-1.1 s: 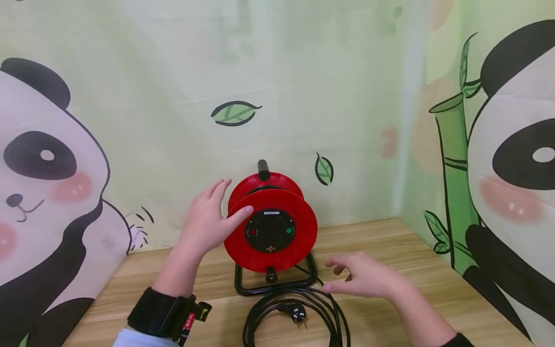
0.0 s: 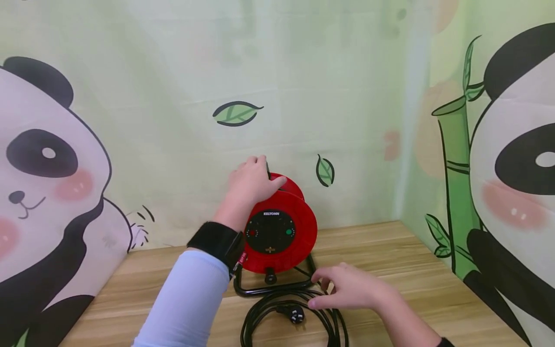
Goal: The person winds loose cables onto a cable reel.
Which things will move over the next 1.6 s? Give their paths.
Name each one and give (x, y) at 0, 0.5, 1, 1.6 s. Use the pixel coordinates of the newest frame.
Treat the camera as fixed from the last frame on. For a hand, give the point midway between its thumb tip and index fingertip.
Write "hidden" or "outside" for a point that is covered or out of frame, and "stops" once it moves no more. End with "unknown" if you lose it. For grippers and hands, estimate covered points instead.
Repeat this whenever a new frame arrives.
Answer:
left hand: (270, 172) (271, 184) (269, 183) (258, 183)

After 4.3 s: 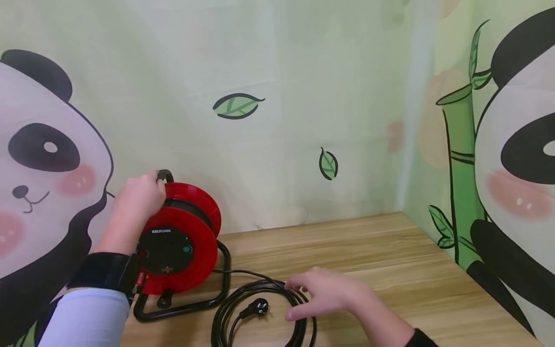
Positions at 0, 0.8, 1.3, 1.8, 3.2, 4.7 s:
coiled black power cable with plug: (262, 316) (262, 316) (253, 315) (255, 310) (316, 272) (352, 256)
right hand: (282, 292) outside outside (268, 343) (324, 290) (352, 274)

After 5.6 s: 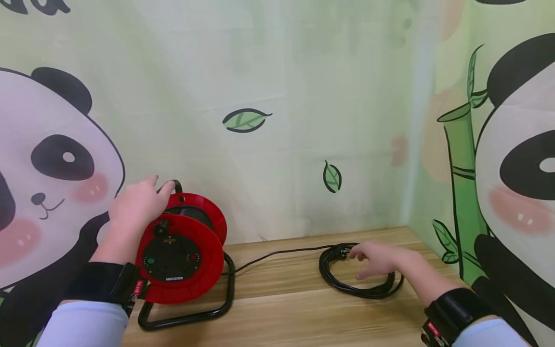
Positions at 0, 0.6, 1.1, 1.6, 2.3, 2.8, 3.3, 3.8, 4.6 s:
left hand: (171, 179) (156, 198) (158, 223) (171, 225) (172, 228) (174, 228) (162, 229) (161, 231) (168, 226)
right hand: (343, 261) (307, 224) (268, 242) (241, 263) (235, 269) (236, 274) (260, 261) (308, 241) (310, 243)

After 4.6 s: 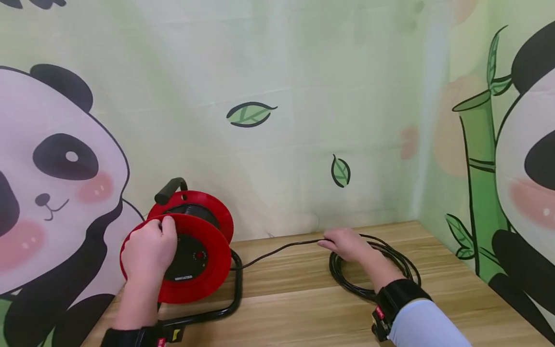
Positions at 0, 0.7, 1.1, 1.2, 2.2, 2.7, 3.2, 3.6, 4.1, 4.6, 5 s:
coiled black power cable with plug: (371, 267) (373, 269) (373, 270) (373, 270) (368, 272) (359, 275) (356, 276) (356, 277) (358, 276) (354, 276) (351, 275)
left hand: (174, 225) (206, 232) (215, 238) (216, 239) (225, 274) (217, 286) stops
right hand: (318, 240) (301, 246) (295, 249) (294, 249) (265, 259) (251, 266) (248, 267) (253, 264) (279, 247) (302, 238) (329, 227)

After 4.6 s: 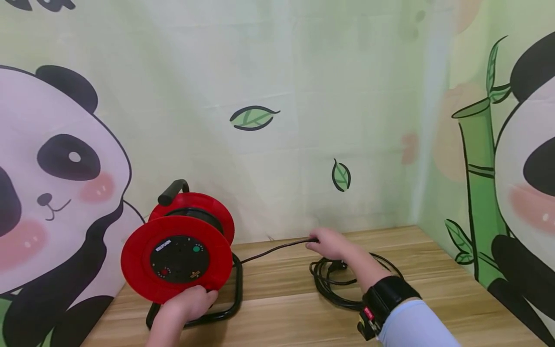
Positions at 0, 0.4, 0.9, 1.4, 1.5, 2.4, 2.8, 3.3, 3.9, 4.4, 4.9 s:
coiled black power cable with plug: (355, 280) (352, 279) (354, 279) (353, 280) (353, 280) (344, 283) (337, 283) (326, 286) (310, 288) stops
left hand: (214, 290) (214, 290) (213, 291) (208, 295) (206, 295) (176, 298) (167, 288) (148, 276) (142, 252) stops
right hand: (303, 241) (330, 231) (335, 233) (330, 238) (328, 239) (306, 248) (295, 252) (277, 254) (260, 260) (267, 260) (290, 256)

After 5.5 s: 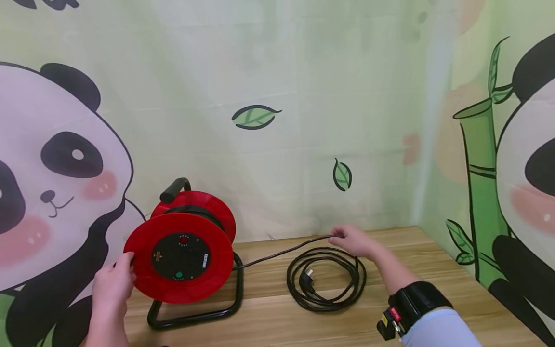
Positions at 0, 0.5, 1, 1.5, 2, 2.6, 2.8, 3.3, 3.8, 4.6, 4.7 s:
coiled black power cable with plug: (326, 279) (340, 287) (345, 288) (344, 287) (344, 288) (341, 289) (340, 289) (334, 292) (318, 298) (293, 309) (291, 309)
left hand: (143, 253) (142, 254) (142, 254) (141, 248) (147, 238) (169, 230) (176, 230) (199, 227) (224, 233) (240, 259) (241, 260)
right hand: (323, 237) (336, 236) (335, 235) (332, 237) (320, 241) (311, 243) (310, 245) (298, 247) (283, 251) (257, 262) (257, 262)

